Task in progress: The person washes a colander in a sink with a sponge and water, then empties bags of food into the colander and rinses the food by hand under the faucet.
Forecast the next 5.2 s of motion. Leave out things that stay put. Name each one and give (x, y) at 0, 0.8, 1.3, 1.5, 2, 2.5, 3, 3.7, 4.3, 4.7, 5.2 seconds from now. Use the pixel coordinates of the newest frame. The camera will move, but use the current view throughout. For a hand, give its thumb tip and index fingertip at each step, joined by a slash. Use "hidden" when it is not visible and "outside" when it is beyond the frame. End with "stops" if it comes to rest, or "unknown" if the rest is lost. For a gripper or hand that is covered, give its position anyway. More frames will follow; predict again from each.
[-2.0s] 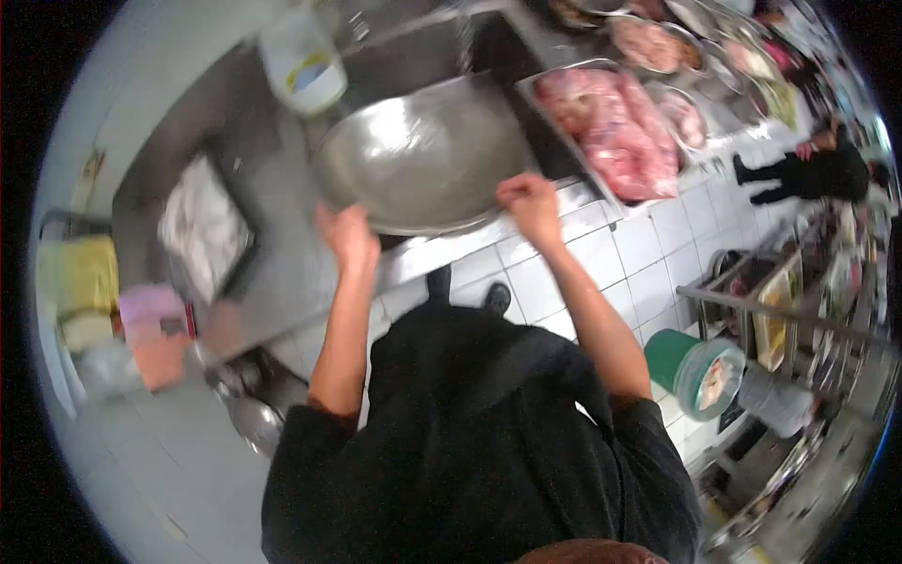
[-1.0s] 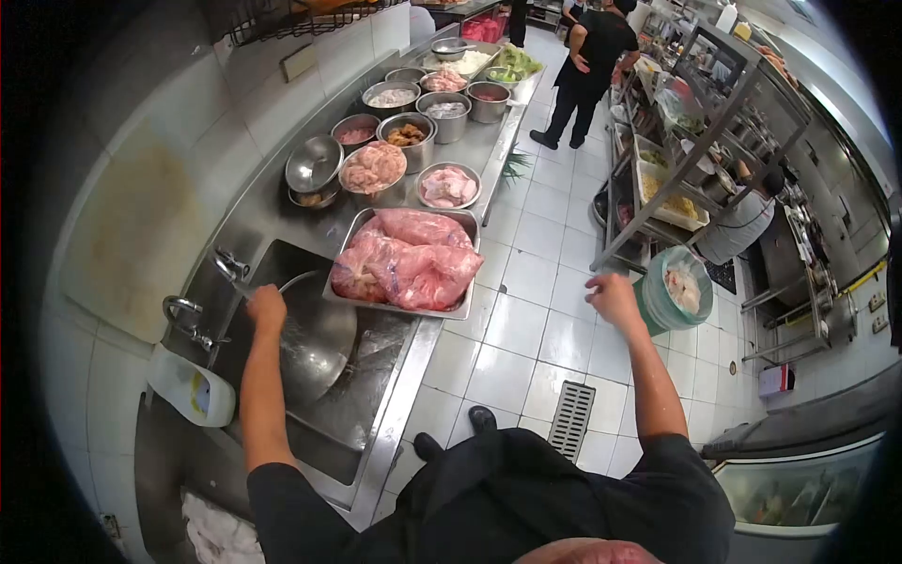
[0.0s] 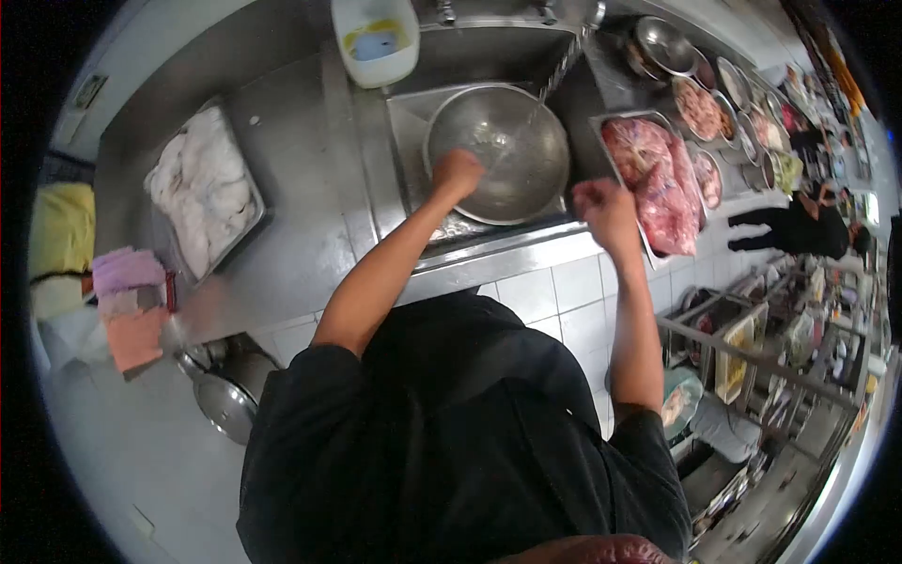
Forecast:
rectangular steel tray for white food bags: (206, 190) (205, 192) (253, 222) (261, 232) (270, 223) stops
white food bag with blue print: hidden hidden (266, 216) (268, 218) (290, 211) (259, 260) (254, 245) (271, 251) stops
clear plastic bag of pale food: hidden hidden (250, 171) (250, 171) (250, 171) (250, 171) (251, 176) (181, 226) (292, 232) (433, 206) (499, 178)
left hand: (482, 169)/(477, 168) (276, 201)/(262, 196) (323, 270)/(320, 263) (343, 272)/(335, 253) (260, 264)/(279, 254) (228, 253)/(222, 243) (264, 253)/(230, 234) (218, 240)/(204, 207) (286, 211)/(285, 201) (443, 195)/(426, 155) (507, 166)/(475, 150)
right hand: (584, 199)/(579, 192) (524, 126)/(528, 120) (331, 227)/(324, 208) (276, 275)/(264, 223) (279, 203)/(283, 175) (246, 264)/(254, 234) (258, 172)/(240, 162) (138, 187)/(143, 184) (291, 276)/(317, 183) (433, 217)/(439, 185) (511, 181)/(508, 167)

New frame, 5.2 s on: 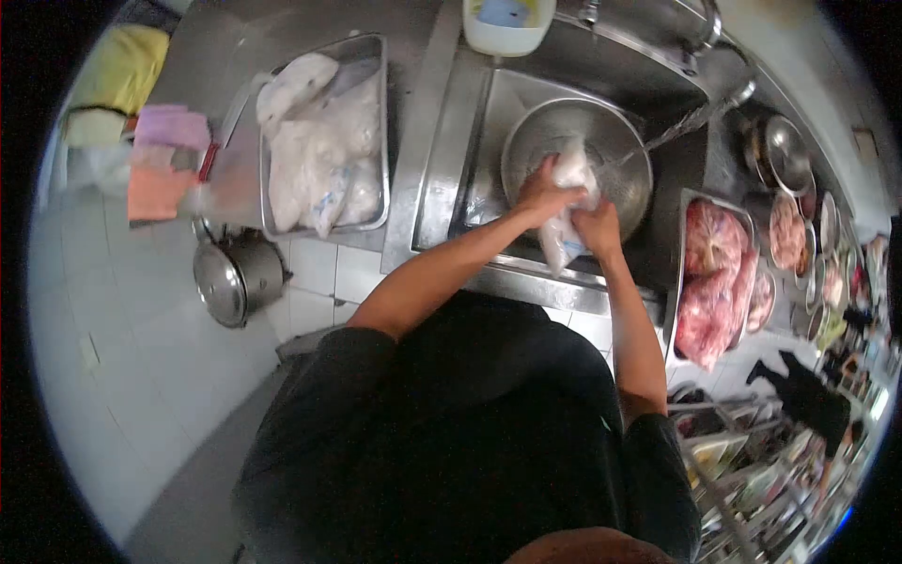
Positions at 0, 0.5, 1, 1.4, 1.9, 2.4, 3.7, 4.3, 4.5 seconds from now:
clear plastic bag of pale food: (568, 202) (577, 207) (581, 199) (575, 201) (582, 190) (577, 188) (573, 170) stops
left hand: (581, 195)/(557, 162) (587, 211)/(562, 162) (576, 186)/(574, 175) (560, 178)/(552, 181) (569, 181)/(576, 185) (563, 174)/(565, 172) (565, 152)/(564, 154) (565, 204)/(560, 194) (565, 197)/(557, 192)
right hand: (578, 211)/(582, 195) (593, 208)/(599, 197) (598, 208)/(606, 204) (602, 213)/(601, 211) (597, 199)/(598, 199) (586, 193)/(586, 196) (578, 184)/(581, 173) (590, 170)/(588, 171) (585, 172)/(586, 173)

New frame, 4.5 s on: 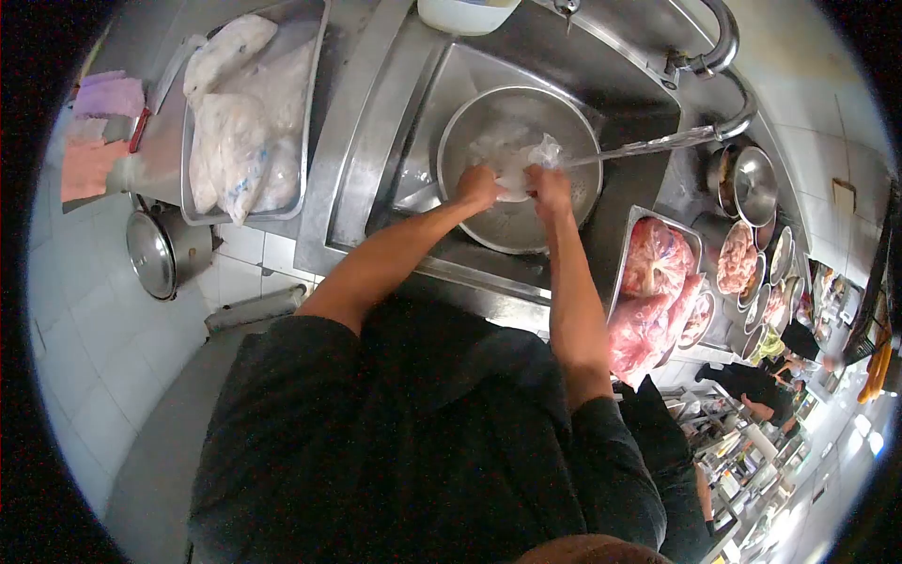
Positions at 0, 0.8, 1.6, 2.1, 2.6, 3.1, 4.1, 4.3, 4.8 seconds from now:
clear plastic bag of pale food: (517, 162) (513, 160) (547, 161) (581, 247) (545, 448) (563, 499) hidden hidden hidden
left hand: (502, 192)/(495, 184) (517, 175)/(510, 160) (515, 150)/(522, 147) (507, 243)/(512, 229) (593, 175)/(594, 166) (571, 135)/(574, 131) (375, 220)/(368, 209) stops
right hand: (529, 169)/(529, 171) (523, 168)/(523, 156) (531, 175)/(536, 173) (558, 263)/(575, 256) (552, 445)/(552, 443) (556, 498)/(555, 493) (503, 161)/(526, 148) (494, 171)/(508, 136) (504, 184)/(519, 185)

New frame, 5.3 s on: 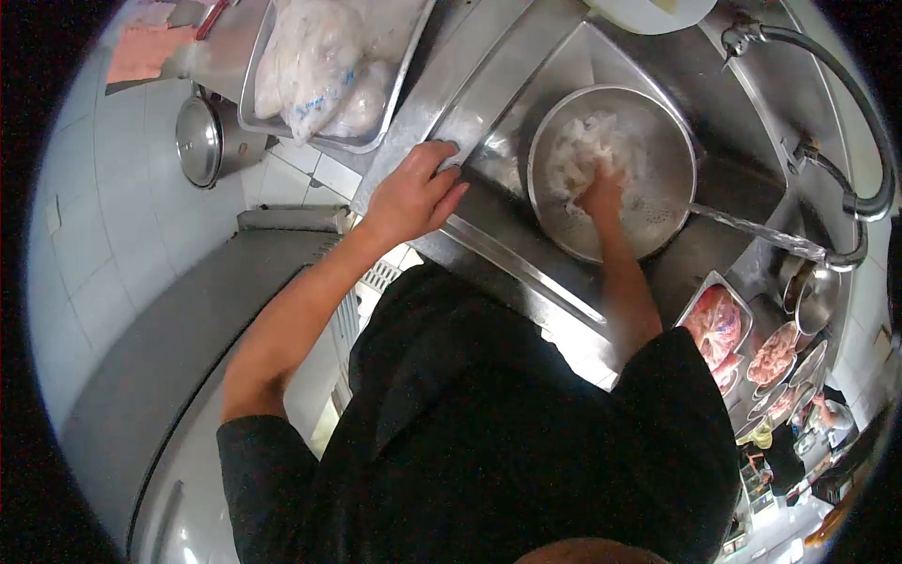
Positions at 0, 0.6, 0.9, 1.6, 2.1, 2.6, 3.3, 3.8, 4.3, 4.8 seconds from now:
right hand: (576, 198)/(603, 155) (583, 162)/(610, 138) (597, 167)/(624, 166) (586, 175)/(608, 149) (601, 158)/(615, 154) (624, 165)/(643, 176) (593, 163)/(612, 150) (600, 166)/(623, 167) (585, 167)/(597, 159) (600, 159)/(622, 162)

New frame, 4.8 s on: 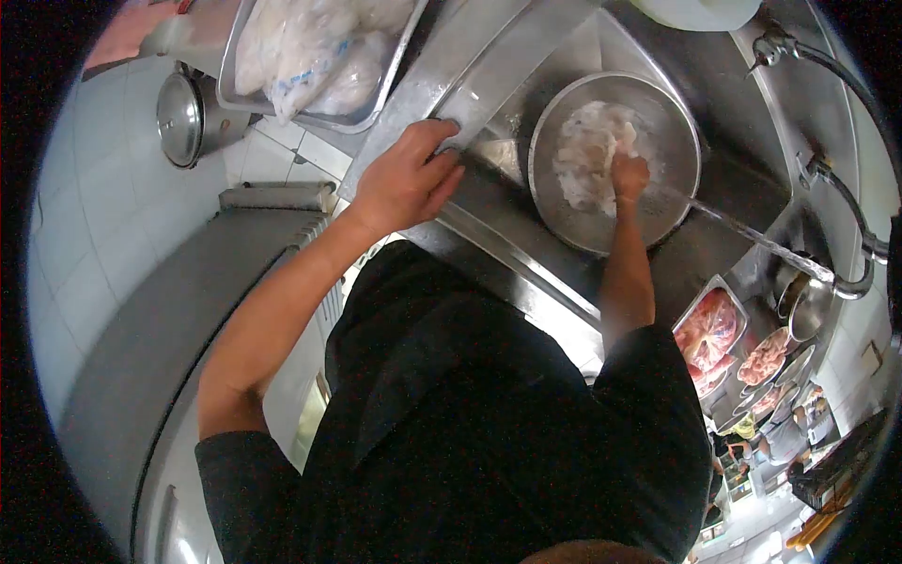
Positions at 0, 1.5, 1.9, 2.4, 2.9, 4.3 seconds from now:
right hand: (605, 147)/(626, 152) (598, 142)/(614, 146) (618, 146)/(639, 155) (596, 143)/(611, 147) (570, 163)/(593, 150) (536, 156)/(555, 149)

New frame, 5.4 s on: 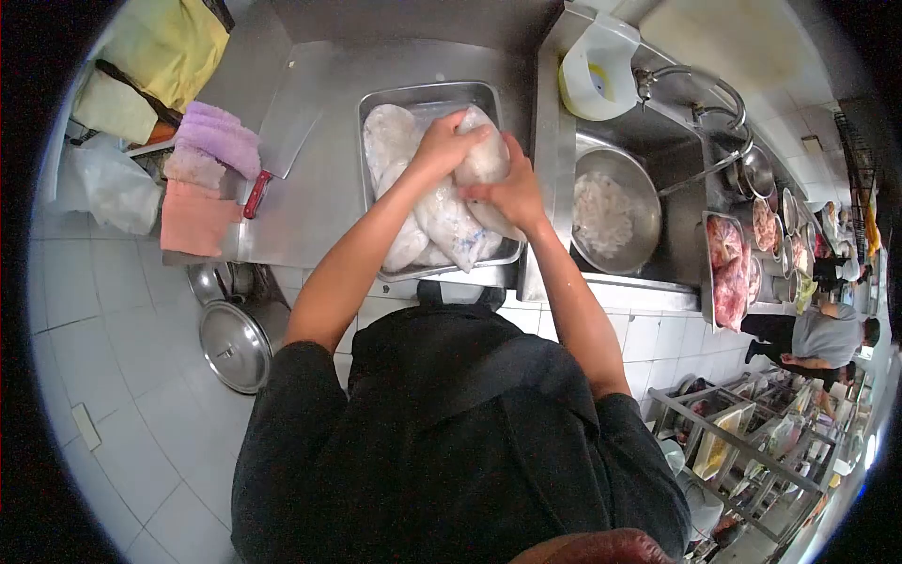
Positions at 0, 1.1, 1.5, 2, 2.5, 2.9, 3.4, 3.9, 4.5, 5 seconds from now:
clear plastic bag of pale food: (485, 166) (495, 187) (493, 187) (511, 200) (519, 168) (630, 201) (623, 222) (623, 223) (623, 223) (618, 231)
left hand: (489, 129)/(479, 117) (530, 128)/(513, 136) (538, 138)/(519, 145) (513, 185)/(517, 166) (550, 200)/(554, 172) (643, 207)/(645, 202) (659, 223)/(653, 222) (653, 204)/(647, 203) (639, 220)/(634, 220) (654, 206)/(652, 208)
right hand: (466, 194)/(508, 136) (504, 163)/(511, 158) (511, 157)/(519, 149) (520, 168)/(522, 166) (567, 161)/(567, 163) (662, 175)/(659, 175) (655, 207)/(653, 208) (649, 217)/(640, 213) (647, 224)/(642, 221) (607, 234)/(603, 237)

